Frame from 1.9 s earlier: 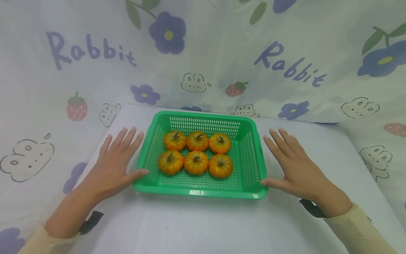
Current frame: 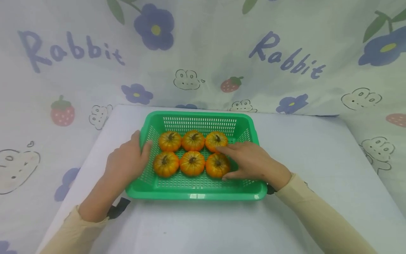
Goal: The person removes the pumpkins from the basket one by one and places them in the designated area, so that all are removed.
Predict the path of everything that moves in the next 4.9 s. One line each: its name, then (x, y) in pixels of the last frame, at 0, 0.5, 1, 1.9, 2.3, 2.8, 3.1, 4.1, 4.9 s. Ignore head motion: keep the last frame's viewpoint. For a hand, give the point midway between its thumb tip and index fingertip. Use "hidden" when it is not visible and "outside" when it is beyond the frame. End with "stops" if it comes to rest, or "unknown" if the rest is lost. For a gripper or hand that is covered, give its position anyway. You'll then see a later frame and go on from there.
small orange pumpkin: (218, 166) (217, 166) (218, 166) (218, 166) (218, 167) (218, 167) (218, 167) (217, 163) (239, 150)
right hand: (216, 165) (215, 165) (217, 168) (219, 168) (218, 168) (219, 169) (219, 169) (218, 164) (239, 153)

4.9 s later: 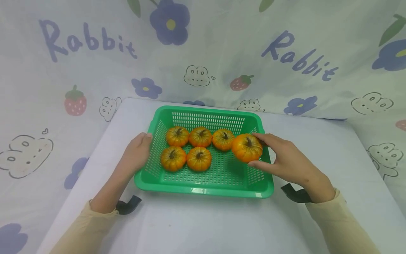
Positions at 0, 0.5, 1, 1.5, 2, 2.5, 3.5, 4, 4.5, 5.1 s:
small orange pumpkin: (247, 148) (269, 141) (283, 136) (285, 136) (278, 141) (275, 142) stops
right hand: (248, 151) (272, 143) (285, 139) (286, 139) (280, 143) (276, 143) (273, 145) (273, 146) (274, 145) (279, 139)

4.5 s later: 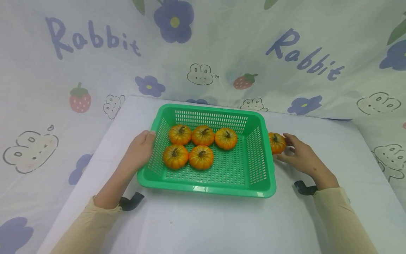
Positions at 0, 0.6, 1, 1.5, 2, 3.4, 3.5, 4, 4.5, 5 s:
right hand: (277, 145) (282, 139) (271, 133) (247, 126) (226, 127) (224, 139) stops

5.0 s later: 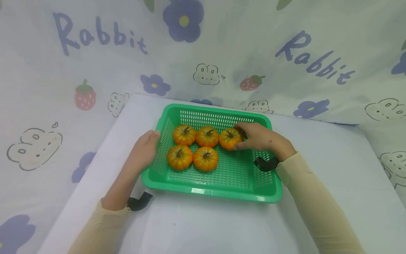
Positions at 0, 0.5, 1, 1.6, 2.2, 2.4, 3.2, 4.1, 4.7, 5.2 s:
small orange pumpkin: (231, 139) (233, 137) (243, 136) (270, 134) (302, 136) (307, 136) (308, 140) (305, 143) (303, 148) (303, 149)
right hand: (230, 138) (232, 135) (244, 134) (272, 135) (305, 136) (310, 137) (312, 141) (309, 144) (306, 149) (305, 150)

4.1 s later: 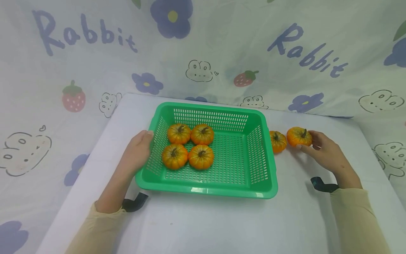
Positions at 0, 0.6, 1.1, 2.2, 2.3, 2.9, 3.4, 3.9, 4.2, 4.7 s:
right hand: (304, 139) (302, 143) (301, 144) (302, 144) (302, 143) (298, 134) (258, 123) (209, 125) (199, 130) (199, 138)

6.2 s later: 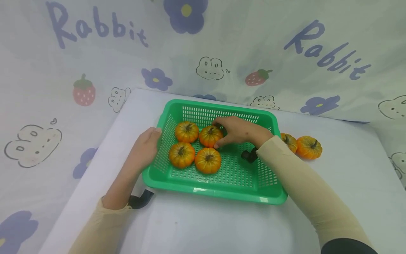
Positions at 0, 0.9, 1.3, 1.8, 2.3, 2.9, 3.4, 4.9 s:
small orange pumpkin: (211, 137) (212, 137) (212, 135) (213, 130) (229, 130) (266, 134) (293, 144) (290, 171)
right hand: (209, 137) (209, 136) (209, 134) (211, 130) (229, 130) (267, 137) (296, 145) (290, 171)

